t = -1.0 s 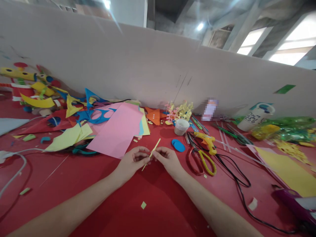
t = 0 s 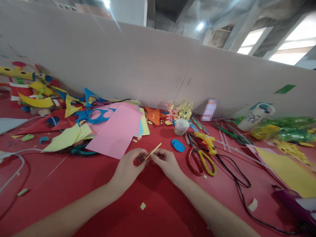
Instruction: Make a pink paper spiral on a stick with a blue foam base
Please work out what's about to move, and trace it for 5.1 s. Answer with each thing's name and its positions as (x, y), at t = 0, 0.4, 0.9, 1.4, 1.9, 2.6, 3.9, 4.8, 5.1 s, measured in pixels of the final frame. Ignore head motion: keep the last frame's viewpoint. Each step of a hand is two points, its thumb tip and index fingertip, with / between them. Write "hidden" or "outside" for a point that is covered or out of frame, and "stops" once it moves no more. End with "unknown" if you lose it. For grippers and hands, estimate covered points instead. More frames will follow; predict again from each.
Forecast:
thin yellow stick: (149, 155) (150, 155) (149, 155) (149, 155) (150, 155) (146, 151) stops
yellow hot glue gun: (206, 141) (206, 141) (206, 141) (206, 141) (206, 141) (206, 141) (169, 151) stops
left hand: (146, 159)/(147, 158) (150, 158)/(148, 158) (150, 157)/(150, 155) (150, 156)/(150, 154) (150, 157)/(153, 155) (148, 153)/(147, 150) (145, 151)/(145, 148) stops
right hand: (151, 155)/(151, 159) (151, 155)/(151, 157) (152, 152)/(151, 154) (152, 154)/(154, 154) (153, 154)/(155, 156) (208, 135)/(212, 137) (166, 159)/(164, 155) stops

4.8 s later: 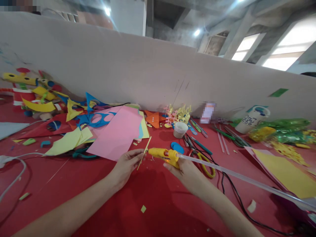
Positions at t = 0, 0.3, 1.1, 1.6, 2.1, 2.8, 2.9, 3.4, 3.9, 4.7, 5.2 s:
yellow hot glue gun: (167, 155) (167, 155) (168, 153) (200, 139) (205, 142) (206, 144) stops
left hand: (146, 155)/(146, 151) (146, 154)/(145, 151) (145, 154)/(145, 151) (144, 154)/(144, 150) (145, 153)/(144, 150) (147, 157)/(148, 153) (148, 158)/(149, 153) (149, 159)/(150, 155) (149, 158)/(150, 157) (149, 161)/(148, 161) (149, 160)/(149, 160)
right hand: (165, 163)/(162, 159) (165, 163)/(162, 157) (166, 161)/(164, 157) (198, 145)/(205, 151) (205, 142)/(209, 149) (149, 153)/(148, 151) (150, 154)/(148, 152) (152, 156)/(150, 153) (152, 155)/(150, 155) stops

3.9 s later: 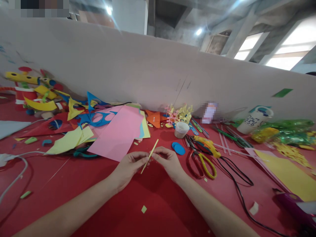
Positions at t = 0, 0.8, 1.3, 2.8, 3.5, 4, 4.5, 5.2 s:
thin yellow stick: (150, 157) (149, 157) (149, 158) (151, 161) (147, 160) (145, 158) (140, 138) (149, 138)
scissors with red and yellow handles: (199, 159) (199, 159) (199, 159) (199, 159) (197, 152) (205, 168) (197, 169) (175, 171)
left hand: (150, 158)/(151, 157) (150, 160)/(149, 160) (150, 159)/(150, 160) (152, 163)/(151, 162) (149, 159)/(148, 158) (148, 158)/(145, 155) (138, 141)/(139, 139) (147, 141)/(148, 138)
right hand: (153, 155)/(151, 154) (151, 158)/(151, 158) (152, 156)/(149, 156) (152, 156)/(148, 159) (193, 154)/(200, 156) (204, 171)/(210, 179) unknown

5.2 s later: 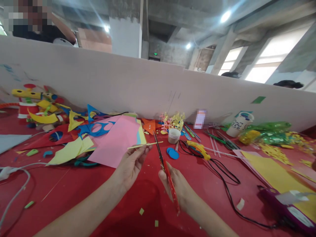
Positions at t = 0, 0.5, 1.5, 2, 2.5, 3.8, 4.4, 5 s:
thin yellow stick: (145, 145) (144, 142) (175, 144) (161, 146) (154, 147) (155, 161) (153, 157) (154, 158)
yellow hot glue gun: (198, 149) (198, 149) (198, 149) (198, 149) (198, 149) hidden (174, 160) (170, 163)
scissors with red and yellow handles: (166, 171) (174, 169) (199, 164) (203, 173) stops
blue foam disc: (174, 155) (174, 155) (174, 155) (158, 164) (160, 168) (157, 171) stops
blue foam disc: (170, 151) (170, 151) (170, 151) (155, 160) (155, 158) (163, 152) stops
left hand: (144, 148)/(145, 145) (148, 143)/(145, 143) (178, 148)/(175, 146) (164, 151)/(161, 149) (156, 150)/(154, 149) (157, 166)/(157, 167) (154, 161)/(155, 161) (154, 163)/(155, 163)
right hand: (158, 170)/(162, 177) (166, 166)/(172, 175) (196, 164)/(197, 163) (164, 174)/(161, 163) (165, 175)/(160, 167) unknown

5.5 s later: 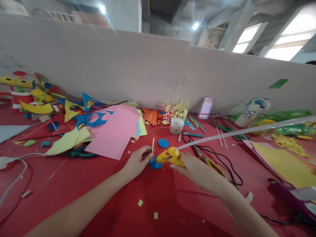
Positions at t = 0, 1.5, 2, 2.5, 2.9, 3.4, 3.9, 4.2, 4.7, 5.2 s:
thin yellow stick: (153, 150) (152, 149) (151, 148) (153, 150) (161, 149) (160, 152) stops
yellow hot glue gun: (170, 156) (207, 135) (199, 132) (200, 136) stops
left hand: (153, 154)/(154, 154) (152, 153)/(153, 154) (151, 151)/(152, 152) (153, 154)/(155, 154) (156, 167)/(156, 158) stops
right hand: (172, 164)/(171, 160) (206, 137)/(206, 141) (197, 132)/(202, 135) (154, 157)/(154, 156) (159, 155)/(158, 156) (158, 158)/(156, 158) stops

